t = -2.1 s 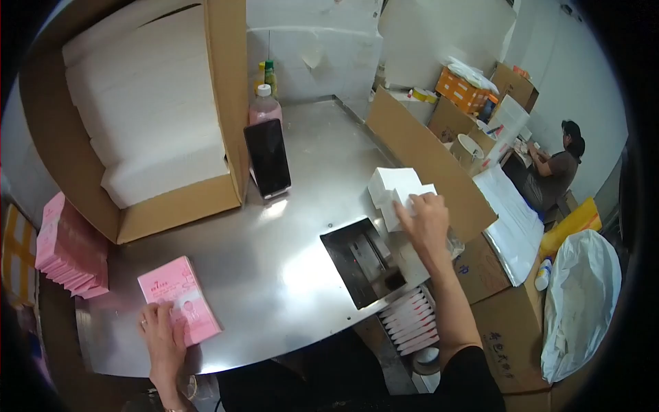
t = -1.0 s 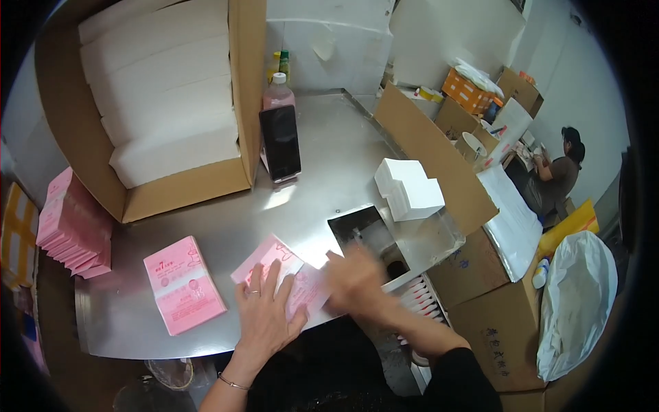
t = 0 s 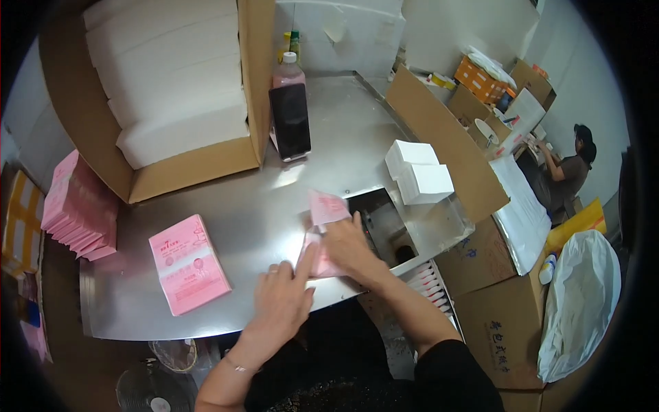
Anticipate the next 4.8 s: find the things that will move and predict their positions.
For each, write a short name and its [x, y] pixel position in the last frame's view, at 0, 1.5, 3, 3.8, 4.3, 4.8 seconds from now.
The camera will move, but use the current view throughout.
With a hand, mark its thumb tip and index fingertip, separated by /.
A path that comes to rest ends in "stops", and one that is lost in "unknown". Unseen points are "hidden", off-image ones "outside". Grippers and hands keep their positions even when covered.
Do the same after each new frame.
pink plastic wrapper: [188, 264] [306, 264] [384, 236] hidden hidden hidden
pink plastic wrapper: hidden [187, 272] [190, 266] [310, 245] [311, 251] [318, 260]
folded white tissues: [431, 178] [299, 261] hidden hidden hidden hidden
folded white tissues: hidden [432, 177] [426, 180] [364, 217] [305, 248] hidden
folded white tissues: hidden hidden hidden [426, 183] [427, 181] [320, 277]
left hand: [309, 292]/[310, 251] [307, 286]/[297, 255] [182, 287]/[178, 279] [324, 289]/[311, 250] [322, 276]/[312, 245] [311, 291]/[307, 261]
right hand: [326, 244]/[325, 230] [396, 195]/[400, 181] [416, 186]/[421, 181] [307, 283]/[302, 267] [412, 190]/[417, 188] [334, 296]/[321, 283]

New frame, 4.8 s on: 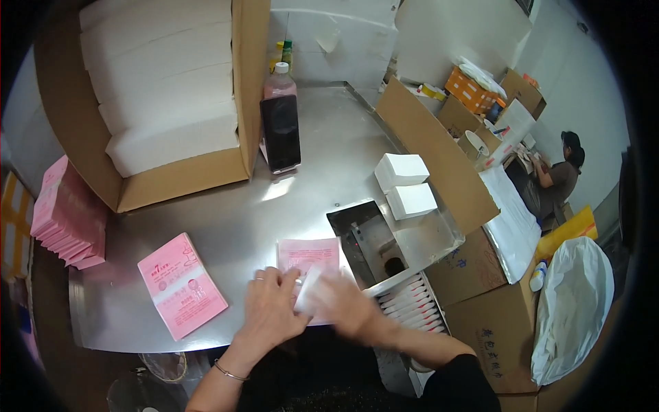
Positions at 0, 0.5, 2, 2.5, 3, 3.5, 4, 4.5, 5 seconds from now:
pink plastic wrapper: [309, 273] [356, 247] hidden hidden hidden hidden hidden hidden hidden
pink plastic wrapper: [181, 285] [181, 285] [303, 281] [315, 280] [317, 249] [375, 247] hidden hidden hidden
pink plastic wrapper: hidden hidden [184, 288] [184, 288] [184, 288] [185, 282] [318, 280] [296, 278] [312, 273]
folded white tissues: [415, 199] [415, 199] [294, 283] hidden hidden hidden hidden hidden hidden
folded white tissues: hidden hidden hidden hidden [413, 202] [412, 199] [353, 227] [287, 274] hidden
left hand: [303, 304]/[299, 274] [276, 331]/[281, 321] [316, 298]/[300, 269] [308, 296]/[301, 278] [306, 303]/[307, 266] [181, 308]/[176, 296] [309, 309]/[311, 278] [297, 300]/[287, 268] [319, 305]/[304, 277]
right hand: [326, 308]/[313, 296] [364, 252]/[365, 255] [401, 205]/[406, 205] [411, 205]/[410, 196] [312, 251]/[309, 234] [401, 206]/[407, 202] [366, 245]/[360, 228] [364, 238]/[366, 223] [411, 213]/[410, 201]

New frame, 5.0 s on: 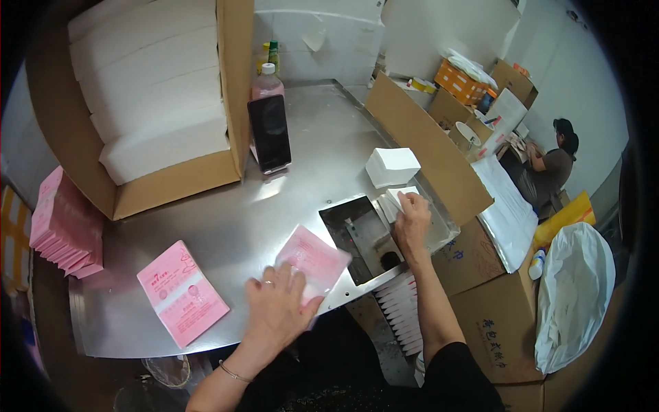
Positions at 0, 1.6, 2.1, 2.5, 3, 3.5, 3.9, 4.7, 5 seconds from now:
pink plastic wrapper: [182, 293] [306, 276] [297, 270] [305, 272] [310, 271] [362, 242] [362, 242] hidden hidden
pink plastic wrapper: hidden [181, 296] [181, 296] [181, 296] [181, 296] [180, 293] [178, 287] [175, 285] [293, 282]
small stack of white tissues: [392, 167] [392, 167] [392, 167] [392, 167] [392, 167] [392, 167] [392, 167] [406, 203] [408, 206]
folded white tissues: hidden [302, 305] [289, 273] hidden hidden hidden hidden hidden hidden
thin white tissue: hidden hidden hidden hidden [396, 212] [396, 212] [429, 167] hidden hidden
left hand: [314, 303]/[298, 276] [301, 309]/[289, 274] [308, 295]/[290, 266] [313, 297]/[296, 275] [309, 306]/[306, 264] [223, 310]/[205, 282] [177, 313]/[161, 287] [177, 307]/[174, 303] [286, 306]/[289, 297]
right hand: [402, 207]/[401, 195] [309, 328]/[293, 319] [382, 214]/[389, 212] [391, 216]/[392, 213] [306, 276]/[302, 260] [371, 237]/[373, 229] [433, 172]/[433, 175] [397, 214]/[408, 192] [400, 207]/[405, 203]

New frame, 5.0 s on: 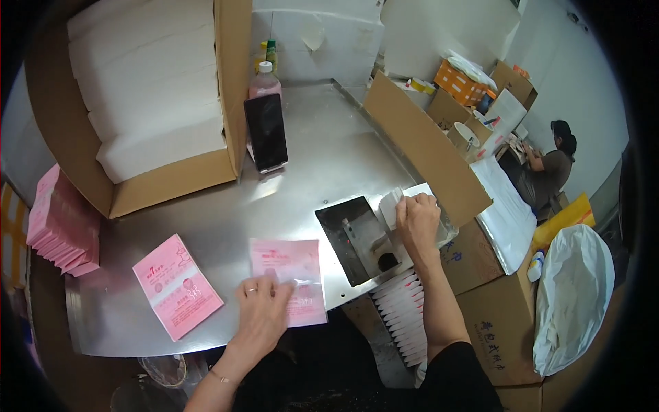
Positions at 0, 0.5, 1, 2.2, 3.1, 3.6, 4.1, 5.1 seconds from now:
pink plastic wrapper: [288, 282] [302, 278] [292, 276] [348, 244] hidden hidden hidden hidden
pink plastic wrapper: [177, 286] [177, 286] [177, 286] [177, 286] [294, 269] [288, 271] [302, 275] [370, 244]
pink plastic wrapper: hidden hidden hidden hidden [179, 289] [179, 289] [179, 289] [238, 271]
folded white tissues: [414, 196] [300, 306] [284, 275] hidden hidden hidden hidden hidden
folded white tissues: hidden hidden hidden [412, 201] [328, 254] [282, 279] hidden hidden
folded white tissues: hidden hidden hidden hidden [411, 199] [411, 201] [304, 302] hidden
left hand: [282, 307]/[285, 298] [297, 311]/[289, 279] [298, 298]/[287, 270] [246, 325]/[251, 317] [301, 303]/[284, 266] [305, 297]/[284, 270] [294, 305]/[290, 268] [247, 304]/[245, 292]
right hand: [399, 207]/[404, 203] [312, 312]/[299, 297] [385, 213]/[391, 204] [364, 244]/[365, 243] [300, 286]/[296, 270] [396, 207]/[400, 201] [312, 318]/[298, 302] [403, 209]/[403, 202]

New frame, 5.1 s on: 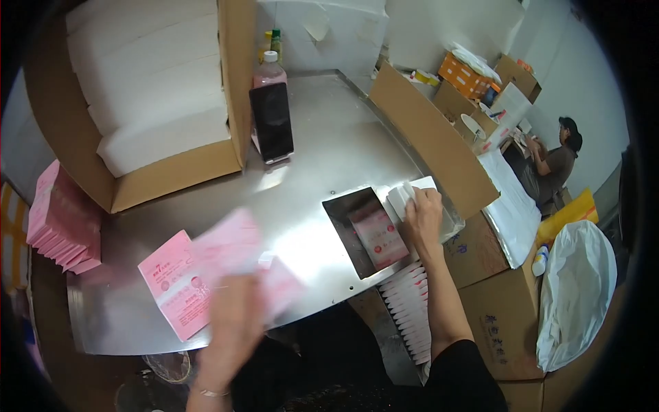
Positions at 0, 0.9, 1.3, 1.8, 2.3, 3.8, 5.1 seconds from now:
pink plastic wrapper: [247, 263] [288, 266] [321, 276] [334, 238] [374, 238] hidden hidden
pink plastic wrapper: [180, 285] [180, 285] [180, 285] [180, 285] [187, 284] [300, 269] [379, 235]
folded white tissues: [416, 192] [281, 265] hidden hidden hidden hidden hidden
left hand: [255, 297]/[254, 284] [305, 285]/[283, 258] [315, 298]/[304, 276] [292, 307]/[293, 265] [184, 308]/[183, 294] [323, 292]/[293, 268] [196, 305]/[196, 290]
right hand: [412, 201]/[411, 194] [400, 205]/[405, 201] [400, 215]/[399, 198] [334, 237]/[333, 229] [401, 205]/[405, 201] [406, 209]/[406, 198] [399, 208]/[404, 211]

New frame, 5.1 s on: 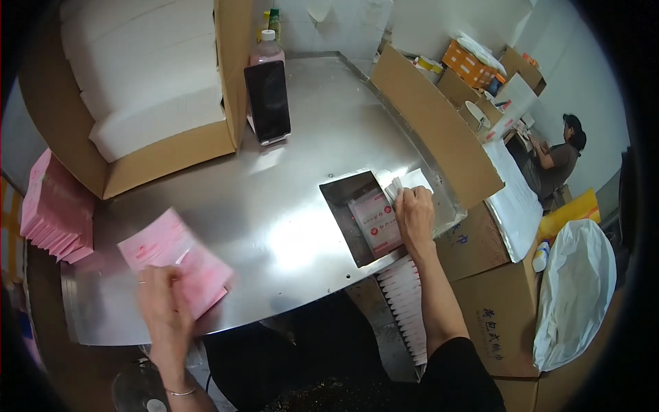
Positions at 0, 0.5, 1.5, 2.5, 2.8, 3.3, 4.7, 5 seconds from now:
pink plastic wrapper: [175, 262] [281, 256] [285, 255] [288, 265] [278, 277] [266, 251] stops
folded white tissues: [407, 185] [402, 187] [274, 260] hidden hidden hidden hidden hidden
long block of white tissues: hidden hidden hidden outside outside outside outside [98, 8]
left hand: [188, 293]/[187, 277] [292, 273]/[284, 268] [301, 276]/[281, 246] [303, 285]/[281, 268] [283, 272]/[262, 238] [103, 64]/[79, 43] unknown
right hand: [398, 194]/[403, 198] [402, 198]/[403, 188] [390, 215]/[396, 202] [382, 205]/[399, 182] [292, 169]/[294, 144] outside outside [165, 9]/outside

